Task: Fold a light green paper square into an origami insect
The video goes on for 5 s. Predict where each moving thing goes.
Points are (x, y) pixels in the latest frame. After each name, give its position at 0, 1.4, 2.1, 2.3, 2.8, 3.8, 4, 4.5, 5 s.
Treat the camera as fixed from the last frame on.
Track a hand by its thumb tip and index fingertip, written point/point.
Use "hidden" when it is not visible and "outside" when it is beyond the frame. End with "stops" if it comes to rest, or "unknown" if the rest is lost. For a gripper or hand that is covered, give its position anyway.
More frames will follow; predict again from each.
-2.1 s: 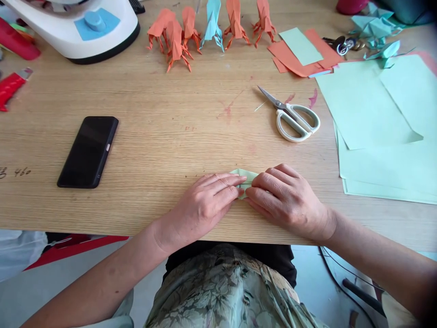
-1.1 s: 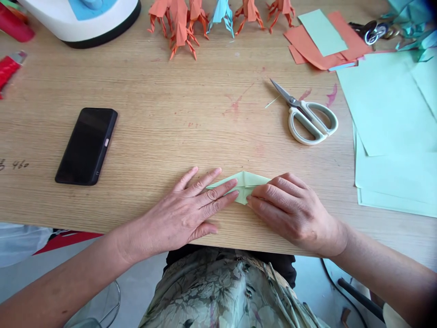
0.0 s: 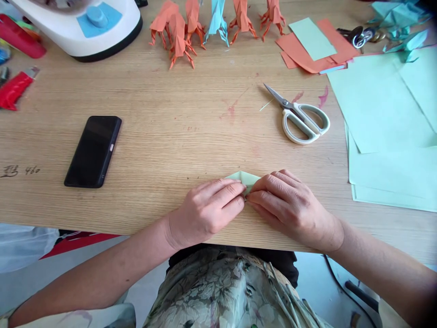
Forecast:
left hand: (241, 202)/(243, 203) (242, 193)/(244, 196) (241, 189)/(242, 196) (241, 188)/(243, 196) (244, 188)/(242, 196) (249, 189)/(243, 196) stops
right hand: (256, 197)/(252, 203) (264, 193)/(262, 197) (271, 192)/(269, 194) (274, 192)/(273, 196) (266, 191)/(270, 195) (275, 194)/(272, 198) (275, 196)/(273, 198) (273, 191)/(273, 197) (284, 195)/(281, 196)

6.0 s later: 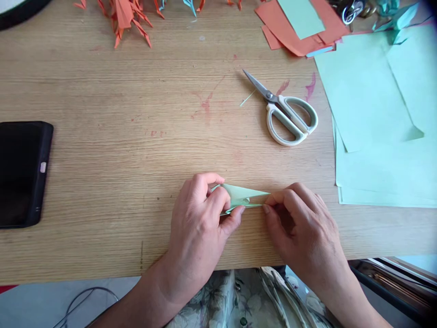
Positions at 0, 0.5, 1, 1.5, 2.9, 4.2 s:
left hand: (233, 203)/(226, 213) (235, 201)/(226, 211) (235, 202)/(226, 212) (233, 202)/(225, 214) (233, 202)/(226, 214) (218, 203)/(221, 216)
right hand: (270, 205)/(269, 213) (266, 231)/(251, 213) (260, 226)/(250, 206) (266, 227)/(257, 205) (264, 233)/(242, 213) (266, 229)/(244, 217)

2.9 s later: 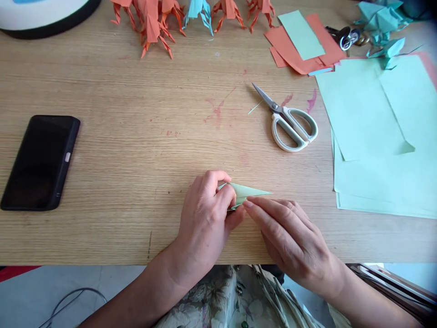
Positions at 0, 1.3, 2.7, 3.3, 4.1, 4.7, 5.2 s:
folded light green origami paper: (239, 193) (234, 193) (228, 193) (228, 191) (231, 191) (226, 192) (226, 190)
left hand: (239, 200)/(232, 210) (224, 199)/(227, 211) (210, 229)/(237, 212) (225, 233)/(239, 204) (229, 242)/(239, 208) (233, 250)/(239, 210) (231, 244)/(235, 207)
right hand: (267, 229)/(247, 208) (268, 226)/(248, 214) (269, 225)/(248, 213) (266, 231)/(244, 214) (271, 226)/(252, 209) (250, 219)/(232, 208) (253, 218)/(239, 211)

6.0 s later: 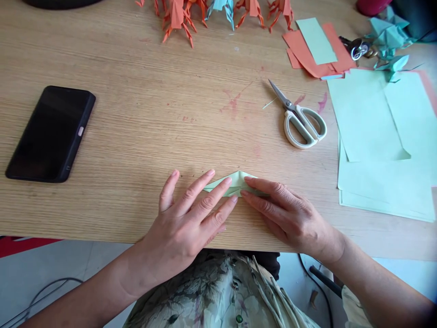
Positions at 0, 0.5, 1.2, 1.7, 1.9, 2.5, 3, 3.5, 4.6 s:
left hand: (223, 221)/(235, 200) (237, 227)/(237, 199) (230, 235)/(230, 196) (224, 232)/(227, 195) (234, 243)/(234, 195) (244, 241)/(242, 193) (247, 246)/(244, 193) (243, 246)/(242, 192) (238, 249)/(232, 192)

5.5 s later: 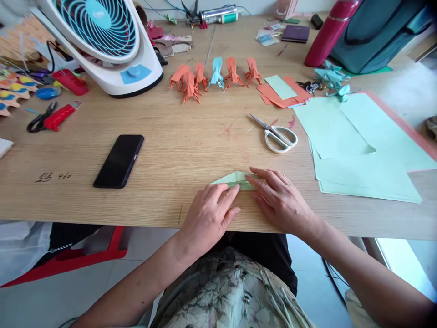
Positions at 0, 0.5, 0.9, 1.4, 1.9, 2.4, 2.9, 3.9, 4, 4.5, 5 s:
folded light green origami paper: (238, 179) (249, 184) (251, 197) (248, 198) (244, 198) (246, 193) (243, 196) (247, 193) (247, 194) (244, 195) (242, 195)
left hand: (237, 207)/(239, 187) (242, 194)/(243, 182) (239, 200)/(250, 189) (240, 204)/(247, 193) (238, 202)/(248, 192) (241, 199)/(242, 198) (236, 202)/(237, 202) (241, 217)/(249, 196) (238, 213)/(249, 196) (236, 205)/(241, 202) (232, 198)/(234, 204)
right hand: (256, 194)/(245, 181) (243, 223)/(235, 220) (266, 212)/(254, 207) (258, 209)/(248, 200) (254, 206)/(249, 202) (251, 207)/(249, 202) (254, 206)/(251, 205) stops

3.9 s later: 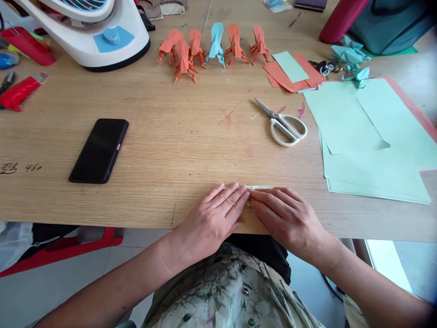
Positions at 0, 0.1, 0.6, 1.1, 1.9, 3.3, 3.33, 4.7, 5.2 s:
left hand: (242, 218)/(251, 195) (238, 214)/(251, 196) (237, 206)/(242, 202) (232, 198)/(234, 203) (228, 196)/(229, 200) (220, 193)/(222, 197) (219, 193)/(222, 197) (220, 190)/(221, 196) (214, 194)/(218, 196)
right hand: (258, 211)/(249, 208) (259, 211)/(249, 207) (259, 209)/(251, 208) (260, 207)/(252, 208) (258, 202)/(254, 206) (255, 198)/(254, 201) (254, 198)/(254, 201) (253, 194)/(256, 199) (253, 194)/(254, 196)

